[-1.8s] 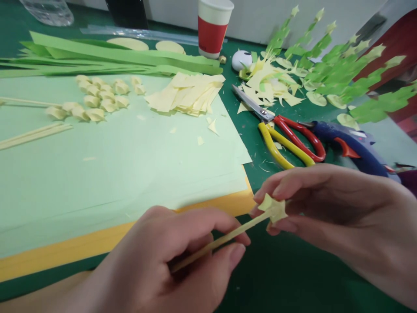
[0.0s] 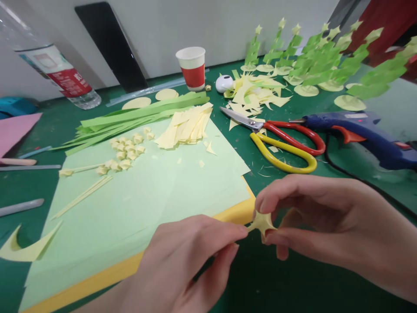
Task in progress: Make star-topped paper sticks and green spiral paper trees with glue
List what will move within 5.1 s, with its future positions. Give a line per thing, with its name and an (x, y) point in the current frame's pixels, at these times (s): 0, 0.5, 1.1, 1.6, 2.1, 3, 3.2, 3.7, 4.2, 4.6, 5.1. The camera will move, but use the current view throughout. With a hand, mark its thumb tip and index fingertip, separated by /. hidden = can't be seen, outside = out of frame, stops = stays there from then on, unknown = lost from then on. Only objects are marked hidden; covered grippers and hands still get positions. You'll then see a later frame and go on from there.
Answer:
star-topped yellow paper stick: (255, 225) (255, 226) (252, 278) (251, 299) (247, 298) (73, 190) (66, 176) (80, 164) (86, 162) stops
left hand: (225, 242)/(246, 241) (225, 243)/(245, 240) (215, 240)/(245, 238) (237, 284)/(250, 274) (230, 285)/(235, 283) (45, 197)/(50, 185) (42, 181)/(49, 169) (63, 163)/(67, 152) (34, 155)/(39, 146) (78, 181)/(78, 181) (80, 193)/(87, 200)
right hand: (257, 236)/(257, 221) (259, 239)/(258, 222) (256, 265)/(251, 257) (246, 298)/(233, 296) (233, 267)/(213, 278) unknown

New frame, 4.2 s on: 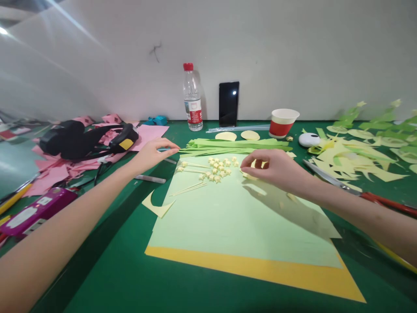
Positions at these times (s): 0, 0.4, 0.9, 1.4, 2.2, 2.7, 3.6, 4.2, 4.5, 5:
thin yellow paper stick: hidden hidden (198, 184) (311, 264) (390, 276) (404, 282) (404, 289) outside (397, 305) (383, 284)
left hand: (179, 152)/(180, 148) (196, 177)/(192, 176) (197, 185)/(194, 190) (303, 262)/(292, 272) (383, 242)/(378, 254) (382, 249)/(401, 270) (373, 248)/(391, 271) (356, 242)/(366, 266) (347, 239)/(356, 266) (382, 262)/outside
right hand: (242, 168)/(243, 173) (252, 186)/(253, 193) (253, 191)/(251, 199) (302, 259)/(306, 284) (375, 277)/(357, 300) (395, 285)/outside (389, 282)/outside (380, 288)/outside (369, 284)/outside (365, 272)/outside

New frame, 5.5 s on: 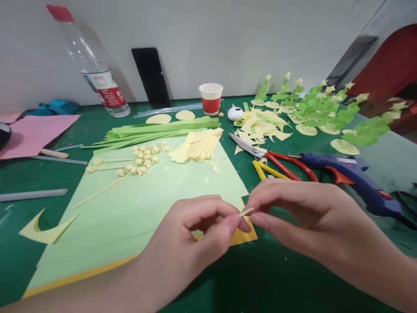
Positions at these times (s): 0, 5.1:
thin yellow paper stick: (240, 216) (225, 227)
left hand: (233, 216)/(245, 241) (222, 231)/(232, 255)

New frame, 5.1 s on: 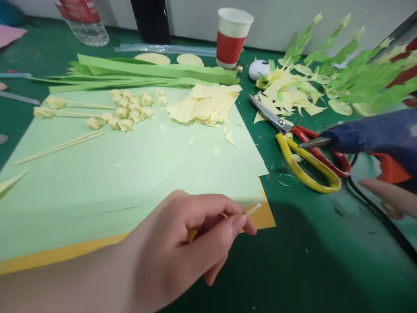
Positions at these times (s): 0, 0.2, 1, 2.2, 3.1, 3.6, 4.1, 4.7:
thin yellow paper stick: (248, 213) (242, 212) (240, 201) (270, 186) hidden hidden hidden hidden

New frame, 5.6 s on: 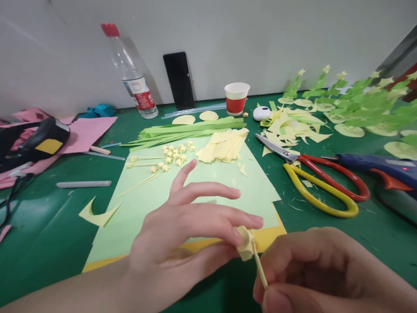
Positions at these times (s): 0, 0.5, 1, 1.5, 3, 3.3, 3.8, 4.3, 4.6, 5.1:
thin yellow paper stick: (261, 273) (262, 273) (261, 269) (190, 177) (149, 154) stops
folded yellow paper star: (245, 243) (245, 244) (242, 239) (171, 163) (135, 153) stops
thin yellow paper stick: (138, 185) (138, 185) (138, 185) (138, 185) (138, 185) (138, 185) (78, 198) (170, 192) (262, 239) (286, 264)
left hand: (237, 240)/(240, 263) (239, 235)/(234, 257) (244, 240)/(242, 217) (224, 289)/(202, 299) (220, 307)/(215, 299) (220, 304)/(211, 297) (223, 301)/(202, 301) (191, 230)/(189, 256) (263, 220)/(276, 249) (310, 242)/(310, 292)

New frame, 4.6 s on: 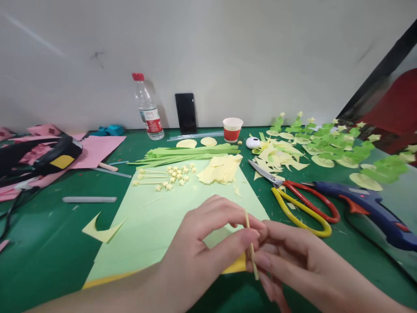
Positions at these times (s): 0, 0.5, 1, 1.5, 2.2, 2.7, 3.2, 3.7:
thin yellow paper stick: (251, 246) (274, 265) (270, 268) (265, 270) (271, 248) (270, 245) (267, 236) (268, 240)
left hand: (251, 228)/(260, 249) (282, 246)/(283, 281) (279, 246)/(279, 285) (279, 248)/(277, 287) (277, 246)/(275, 284) (272, 244)/(270, 280) (264, 238)/(264, 269) (271, 241)/(271, 273)
right hand: (243, 252)/(246, 262) (271, 241)/(285, 251) (268, 247)/(289, 253) (268, 246)/(279, 252) (279, 255)/(285, 269) (282, 248)/(281, 259) (280, 216)/(282, 227) (276, 242)/(281, 255)

